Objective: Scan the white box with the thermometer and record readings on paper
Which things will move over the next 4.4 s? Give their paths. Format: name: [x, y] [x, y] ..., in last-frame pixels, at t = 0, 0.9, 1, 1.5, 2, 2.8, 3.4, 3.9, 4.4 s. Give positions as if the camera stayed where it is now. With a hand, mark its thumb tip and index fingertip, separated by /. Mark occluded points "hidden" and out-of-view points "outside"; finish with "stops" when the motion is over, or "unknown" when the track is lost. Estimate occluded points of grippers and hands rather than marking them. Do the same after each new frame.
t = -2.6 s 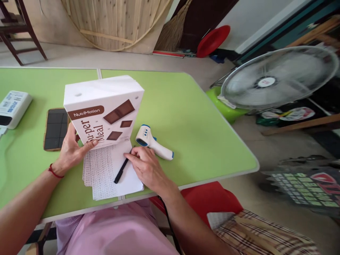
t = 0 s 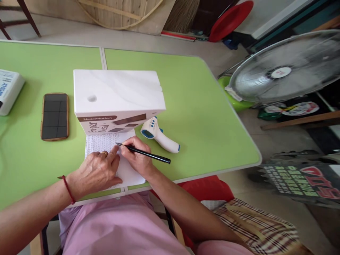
black pen: [143, 152] [144, 152] [145, 152] [144, 152] [145, 151] [145, 151] [148, 158] [136, 155] [134, 152]
left hand: [115, 175]/[113, 160] [115, 176]/[112, 160] [115, 176]/[112, 160] [115, 176]/[113, 160] [115, 175]/[112, 161] [116, 176]/[112, 160] [116, 176]/[113, 160] [109, 149]/[97, 147] unknown
right hand: [123, 145]/[125, 149] [124, 145]/[126, 148] [125, 145]/[126, 147] [125, 145]/[126, 148] [126, 144]/[128, 146] [125, 143]/[127, 146] [131, 143]/[127, 143] [143, 149]/[131, 140] [127, 163]/[127, 150]

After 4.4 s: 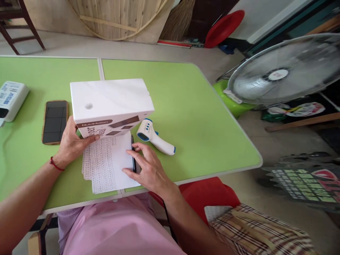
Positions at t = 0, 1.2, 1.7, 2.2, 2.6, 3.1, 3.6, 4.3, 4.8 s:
black pen: [133, 156] [135, 165] stops
white and blue infrared thermometer: [155, 138] [152, 135] [130, 160] [128, 158] [127, 159] [127, 159] [141, 147] [151, 139] [152, 142]
right hand: [126, 166]/[126, 153] [151, 142]/[156, 130] [120, 177]/[119, 166] [119, 173]/[119, 170] stops

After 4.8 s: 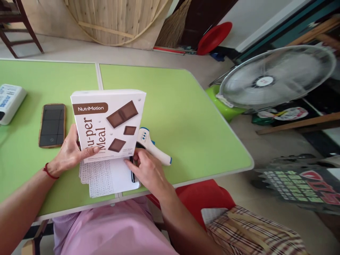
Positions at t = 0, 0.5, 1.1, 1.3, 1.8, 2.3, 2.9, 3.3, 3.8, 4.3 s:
white NutriMotion Super Meal box: [108, 126] [110, 115] stops
black pen: [132, 169] [132, 147] [164, 173] [166, 177] [144, 154] [138, 153] stops
left hand: [100, 148]/[91, 124] [96, 140]/[80, 122] [119, 192]/[126, 169] [122, 196]/[128, 170] [117, 186]/[125, 169] [117, 186]/[122, 169] [117, 185]/[120, 170] stops
right hand: [129, 158]/[131, 156] [136, 157]/[126, 149] [151, 200]/[157, 151] [149, 177]/[139, 165] [120, 148]/[120, 148] [117, 147]/[115, 150] [118, 147]/[116, 150] stops

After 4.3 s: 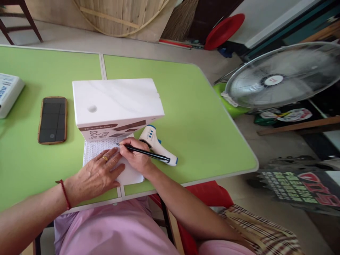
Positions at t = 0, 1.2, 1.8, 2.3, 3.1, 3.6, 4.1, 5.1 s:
white NutriMotion Super Meal box: [117, 109] [117, 109] [117, 109] [117, 109] [118, 103] [112, 117] stops
black pen: [143, 152] [144, 150] [146, 151] [144, 176] [123, 163] [110, 176] stops
white and blue infrared thermometer: [158, 146] [158, 146] [158, 146] [158, 146] [158, 146] [152, 140] [163, 162] [130, 162]
right hand: [122, 144]/[120, 148] [122, 143]/[120, 146] [124, 143]/[122, 146] [135, 157]/[126, 151] [132, 159]/[126, 155] [145, 152]/[145, 143] [144, 169]/[135, 153] [116, 172]/[116, 170]

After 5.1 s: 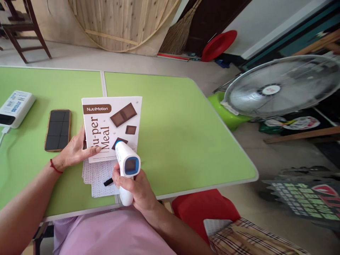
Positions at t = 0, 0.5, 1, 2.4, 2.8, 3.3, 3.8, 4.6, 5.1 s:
white NutriMotion Super Meal box: [112, 129] [112, 129] [112, 130] [108, 115] [113, 117] stops
black pen: [110, 181] [110, 181] [110, 181] [120, 174] [124, 172] [141, 157] [138, 163] stops
white and blue infrared thermometer: [126, 169] [126, 169] [127, 170] [146, 151] stops
left hand: [102, 149]/[100, 127] [102, 150]/[100, 128] [102, 149]/[97, 128] [98, 139]/[91, 119] [109, 164]/[107, 156] [109, 178]/[113, 161] [110, 178]/[110, 162] stops
right hand: [115, 178]/[115, 176] [115, 179]/[117, 179] [116, 180]/[117, 178] [134, 164]/[128, 167] [136, 165]/[131, 167] [119, 156]/[121, 156] [119, 155]/[121, 160] stops

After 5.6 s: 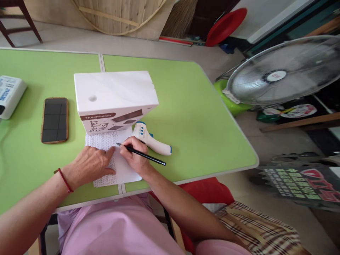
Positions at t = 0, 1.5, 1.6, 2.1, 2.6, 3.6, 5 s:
white NutriMotion Super Meal box: [114, 102] [114, 102] [114, 102] [114, 102] [114, 103] [114, 125] [116, 125]
black pen: [141, 154] [143, 153] [143, 153] [136, 167] [119, 167] [116, 171] [116, 171]
white and blue infrared thermometer: [150, 140] [150, 140] [150, 140] [150, 140] [150, 140] [150, 140] [135, 165]
left hand: [111, 170]/[110, 152] [110, 169]/[109, 152] [111, 169]/[110, 152] [111, 169]/[111, 151] [97, 131]/[89, 115] [103, 139]/[98, 122] [106, 142]/[100, 125]
right hand: [122, 145]/[124, 150] [123, 145]/[126, 149] [123, 145]/[126, 149] [131, 149]/[125, 151] [129, 163]/[123, 161] [127, 161]/[121, 160] [129, 180]/[124, 172]

